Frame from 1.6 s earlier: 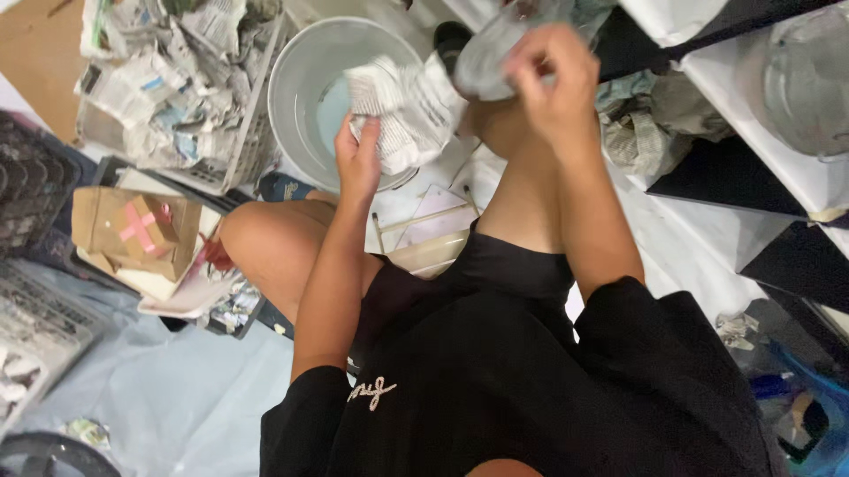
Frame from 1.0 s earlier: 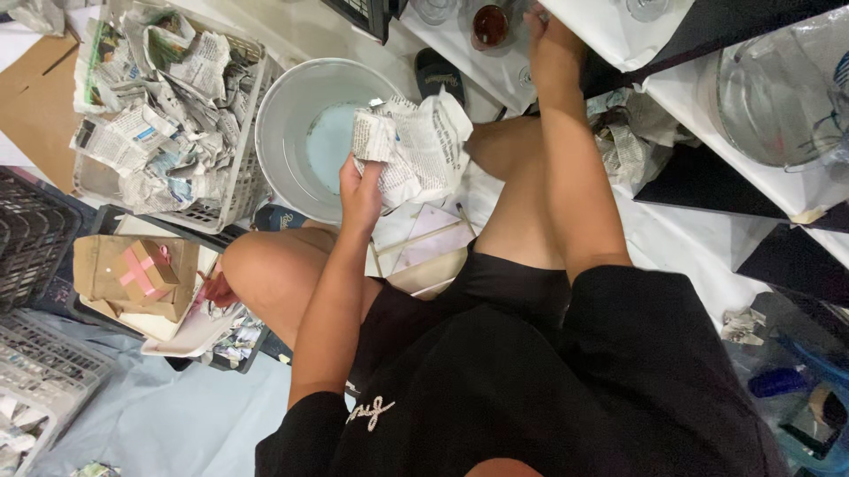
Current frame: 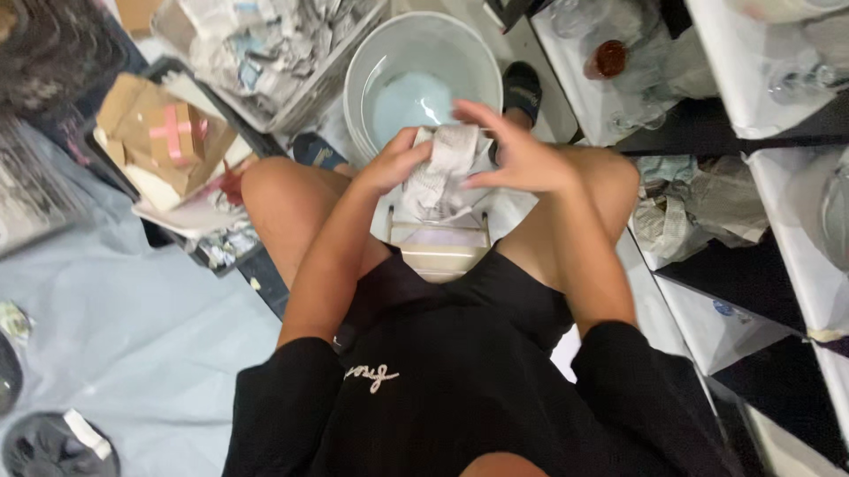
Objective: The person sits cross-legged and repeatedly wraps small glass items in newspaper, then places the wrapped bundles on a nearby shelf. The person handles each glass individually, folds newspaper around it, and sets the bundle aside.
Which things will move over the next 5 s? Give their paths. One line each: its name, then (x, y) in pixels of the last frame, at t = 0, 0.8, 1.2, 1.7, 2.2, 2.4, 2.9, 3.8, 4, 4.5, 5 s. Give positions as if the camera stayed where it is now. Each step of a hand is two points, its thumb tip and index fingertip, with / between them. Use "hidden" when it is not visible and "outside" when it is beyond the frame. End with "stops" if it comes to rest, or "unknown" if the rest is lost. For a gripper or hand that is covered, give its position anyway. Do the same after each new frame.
white newspaper sheet with blue print: (442, 172) (418, 98) (436, 95) (416, 91) (389, 107) (422, 130) (409, 106) (396, 150) (409, 122) (401, 141) (405, 150)
left hand: (430, 147)/(442, 136) (400, 129)/(400, 122) (424, 148)/(425, 133) (421, 149)/(417, 127) (380, 119)/(383, 112) (401, 141)/(409, 133) (380, 129)/(380, 115) (344, 129)/(343, 99) (362, 124)/(377, 113) (381, 129)/(380, 109) (395, 163)/(383, 119)
right hand: (475, 170)/(473, 110) (461, 77)/(457, 81) (483, 66)/(490, 53) (454, 103)/(456, 86) (448, 137)/(440, 115) (457, 111)/(449, 97) (452, 114)/(449, 104) (439, 121)/(448, 83) (448, 105)/(470, 61) (442, 114)/(465, 65) (428, 138)/(434, 131)

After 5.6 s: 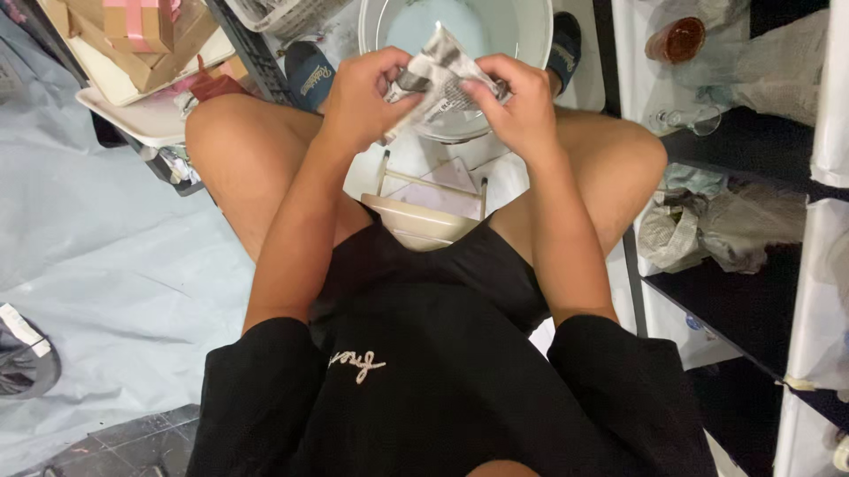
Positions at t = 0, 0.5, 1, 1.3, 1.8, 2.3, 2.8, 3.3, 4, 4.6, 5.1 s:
white newspaper sheet with blue print: (440, 83) (422, 101) (432, 118) (452, 108) (443, 120) (455, 85) (447, 105) (448, 93) (441, 80) (445, 82) (443, 87)
left hand: (421, 96)/(412, 68) (412, 76)/(404, 64) (433, 105)/(431, 91) (445, 111)/(440, 97) (421, 100)/(421, 86) (416, 83)/(398, 83) (410, 68)/(405, 65) (384, 79)/(400, 76) (416, 66)/(417, 59) (427, 71)/(417, 47) (428, 88)/(437, 88)
right hand: (467, 82)/(473, 71) (472, 94)/(476, 76) (438, 128)/(478, 26) (441, 122)/(475, 32) (475, 100)/(477, 91) (508, 62)/(518, 77) (480, 73)/(491, 78) (495, 71)/(491, 68) (465, 82)/(473, 57) (464, 71)/(472, 62) (475, 68)/(461, 55)

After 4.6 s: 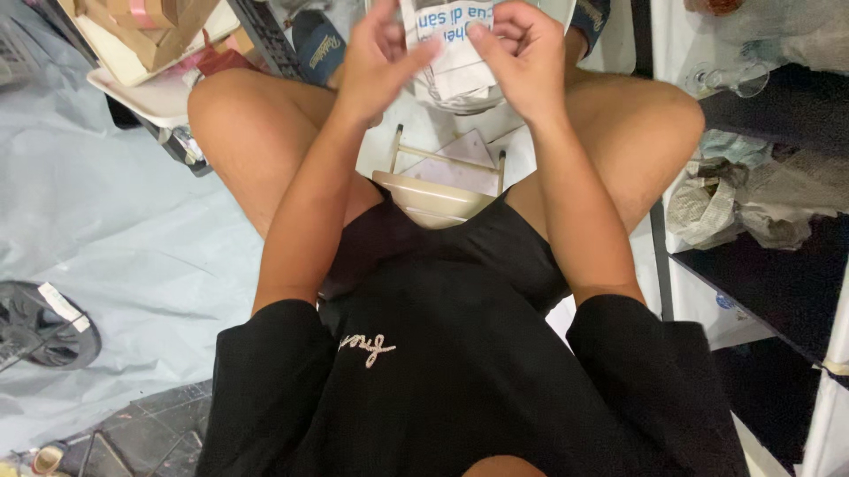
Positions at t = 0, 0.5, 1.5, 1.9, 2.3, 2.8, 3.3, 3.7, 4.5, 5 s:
white newspaper sheet with blue print: (451, 50) (447, 56) (452, 55) (447, 46) (445, 46) (451, 45) (445, 45) (441, 41) (440, 49) (445, 32)
left hand: (430, 39)/(420, 11) (431, 58)/(441, 57) (436, 49)/(437, 34) (428, 46)/(430, 24) (408, 53)/(422, 59) (426, 41)/(431, 28) (420, 51)/(422, 37) (417, 53)/(419, 34) (418, 48)/(422, 29) (422, 41)/(425, 21)
right hand: (471, 37)/(480, 27) (482, 33)/(466, 19) (466, 43)/(470, 20) (467, 45)/(468, 36) (480, 48)/(465, 48) (464, 50)/(472, 19) (462, 39)/(453, 31) (456, 27)/(451, 23) (468, 12)/(453, 20) (458, 16)/(453, 13)

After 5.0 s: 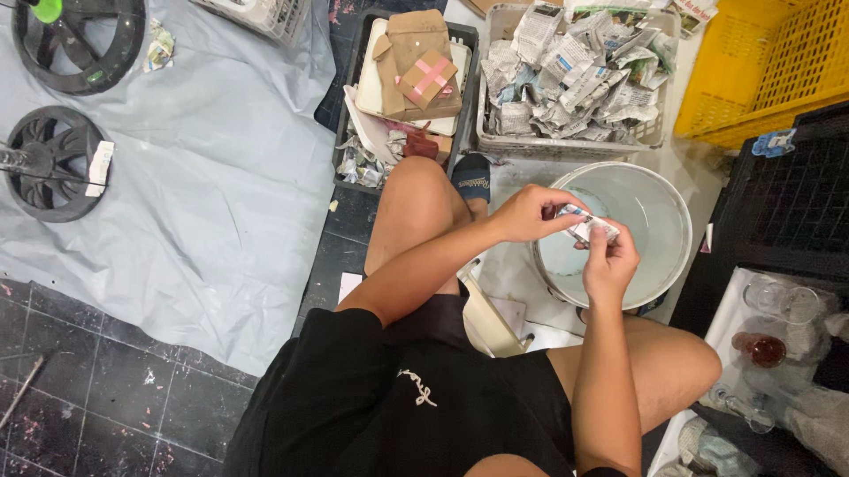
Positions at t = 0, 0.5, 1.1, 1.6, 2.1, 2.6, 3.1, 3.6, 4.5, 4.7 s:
white newspaper sheet with blue print: (588, 227) (580, 217) (577, 228) (580, 216) (573, 230) (574, 223) (707, 189) hidden hidden hidden
left hand: (577, 221)/(585, 214) (572, 229)/(581, 212) (563, 227)/(585, 229) (578, 222)/(587, 212) (574, 227)/(582, 220) (568, 208)/(580, 197) (565, 195)/(571, 169) (584, 200)/(589, 173) (613, 295)/(639, 273) (608, 297)/(636, 277)
right hand: (598, 225)/(594, 221) (578, 232)/(589, 222) (582, 236)/(588, 215) (580, 233)/(597, 209) (567, 232)/(579, 224) (580, 229)/(581, 232) (690, 183)/(726, 188) (611, 146)/(636, 123) (736, 333)/(779, 340) (762, 311)/(797, 318)

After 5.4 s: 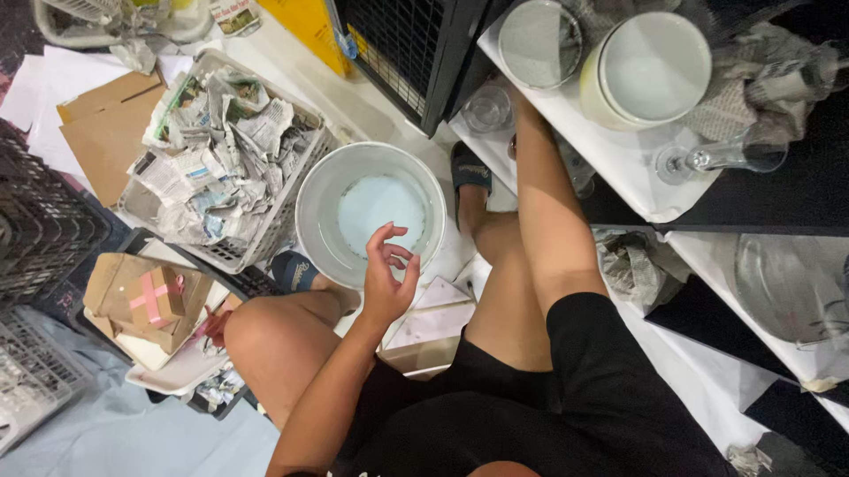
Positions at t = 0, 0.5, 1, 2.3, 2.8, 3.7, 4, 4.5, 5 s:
yellow and green newspaper sheet: hidden hidden (480, 121) (327, 248) (338, 238) (388, 225) (377, 231) (381, 226) (358, 230)
small clear glass: hidden hidden hidden hidden hidden (471, 181) (497, 93) (482, 95) (488, 85)
left hand: (416, 260)/(390, 225) (405, 257)/(370, 225) (400, 244)/(404, 230) (297, 259)/(311, 222) (336, 247)/(333, 235) (350, 240)/(351, 228) (372, 237)/(376, 227) (375, 232)/(379, 225) (357, 249)/(359, 237)
right hand: (518, 57)/(536, 35) (521, 60)/(538, 40) (492, 143)/(491, 119) (363, 240)/(359, 233) (370, 242)/(362, 227) (483, 185)/(476, 163) (503, 96)/(504, 86) (495, 84)/(491, 81) (506, 83)/(513, 67)

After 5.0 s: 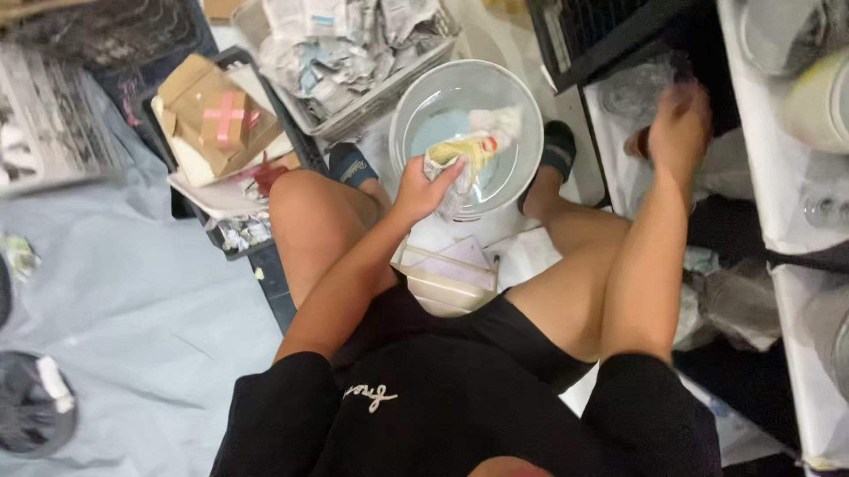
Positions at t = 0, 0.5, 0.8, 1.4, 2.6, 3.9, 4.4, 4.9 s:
yellow and green newspaper sheet: (467, 152) (430, 205) (414, 165) (425, 127) (450, 149) (429, 137) (441, 175) (436, 156)
left hand: (457, 168)/(461, 160) (441, 183)/(445, 195) (359, 131)/(405, 128) (404, 143)/(410, 141) (426, 166)/(428, 159) (415, 156)/(416, 147) (411, 174)/(414, 169) (388, 150)/(406, 128)
right hand: (664, 99)/(674, 90) (439, 219)/(439, 187) (431, 183)/(434, 165) (461, 138)/(454, 146) (504, 111)/(491, 108) (457, 157)/(456, 147) (481, 142)/(470, 122) (450, 159)/(454, 141)

